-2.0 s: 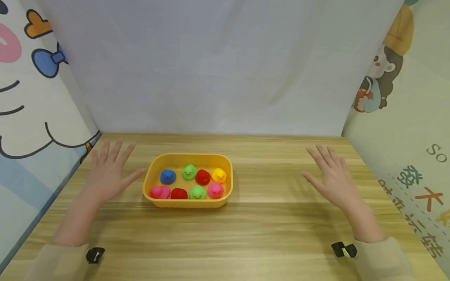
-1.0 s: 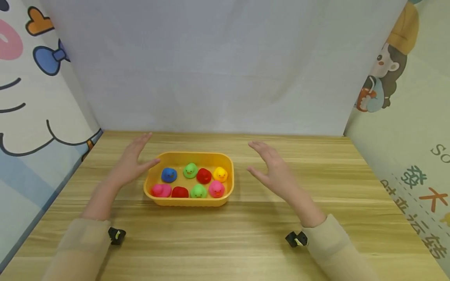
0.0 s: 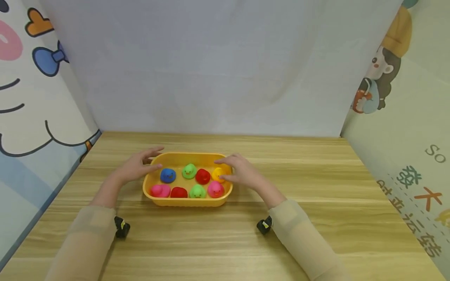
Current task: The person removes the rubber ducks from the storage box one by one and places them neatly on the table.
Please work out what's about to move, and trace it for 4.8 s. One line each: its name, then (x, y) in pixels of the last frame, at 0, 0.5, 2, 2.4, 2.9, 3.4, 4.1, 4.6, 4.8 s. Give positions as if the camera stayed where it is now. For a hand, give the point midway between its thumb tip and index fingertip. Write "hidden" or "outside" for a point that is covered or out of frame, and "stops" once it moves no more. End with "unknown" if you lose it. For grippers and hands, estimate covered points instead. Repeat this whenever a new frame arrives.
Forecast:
yellow rubber duck: (219, 175) (219, 175) (221, 168) (227, 164) (244, 156) (255, 153) (259, 153) stops
right hand: (215, 169) (216, 173) (219, 166) (226, 162) (241, 155) (251, 152) stops

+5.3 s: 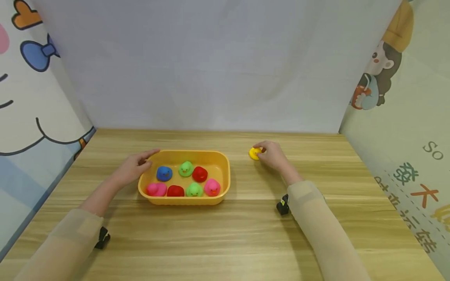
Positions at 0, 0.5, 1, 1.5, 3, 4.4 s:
right hand: (251, 150) (252, 147) (252, 144) (248, 141) (220, 163) (208, 184)

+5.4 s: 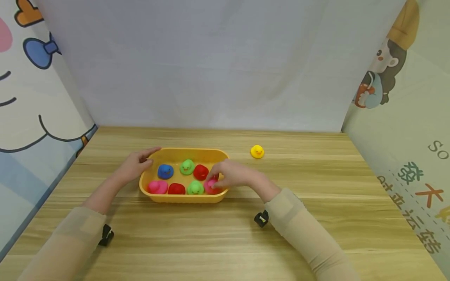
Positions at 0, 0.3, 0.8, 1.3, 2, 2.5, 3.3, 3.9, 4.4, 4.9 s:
pink rubber duck: (212, 186) (212, 185) (212, 184) (218, 179) (235, 167) (252, 157) (270, 152) (275, 150) stops
right hand: (208, 183) (208, 183) (209, 182) (215, 178) (232, 167) (249, 159) (265, 154) (270, 151) stops

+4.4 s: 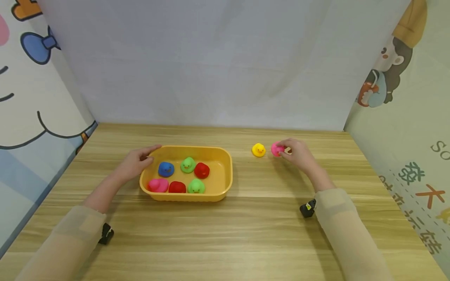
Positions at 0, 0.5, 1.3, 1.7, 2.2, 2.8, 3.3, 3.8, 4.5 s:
right hand: (272, 149) (271, 149) (269, 147) (271, 146) (273, 141) (269, 134) (256, 137) (239, 147) (212, 162)

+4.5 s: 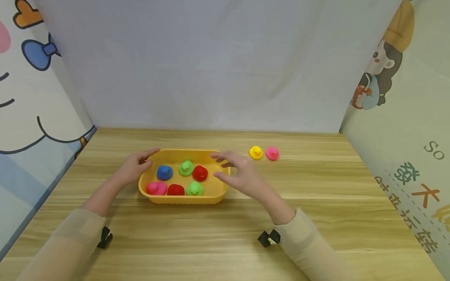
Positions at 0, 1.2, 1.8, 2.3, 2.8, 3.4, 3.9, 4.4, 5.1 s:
green rubber duck: (195, 189) (195, 189) (195, 189) (194, 189) (195, 188) (199, 181) (211, 170) (231, 157) (260, 138)
right hand: (210, 164) (193, 184) (193, 188) (192, 188) (194, 185) (197, 178) (208, 168) (227, 156) (257, 137)

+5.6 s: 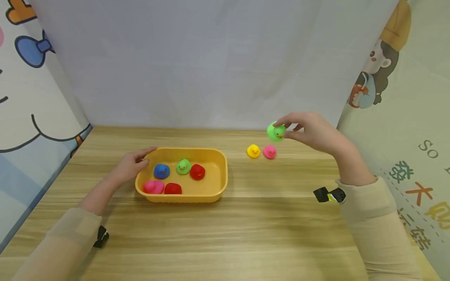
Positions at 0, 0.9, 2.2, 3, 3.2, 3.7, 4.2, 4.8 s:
green rubber duck: (276, 131) (295, 129) (289, 146) (286, 152) stops
right hand: (273, 134) (291, 133) (284, 144) (281, 149) (281, 149) (281, 149) (282, 148) (285, 142)

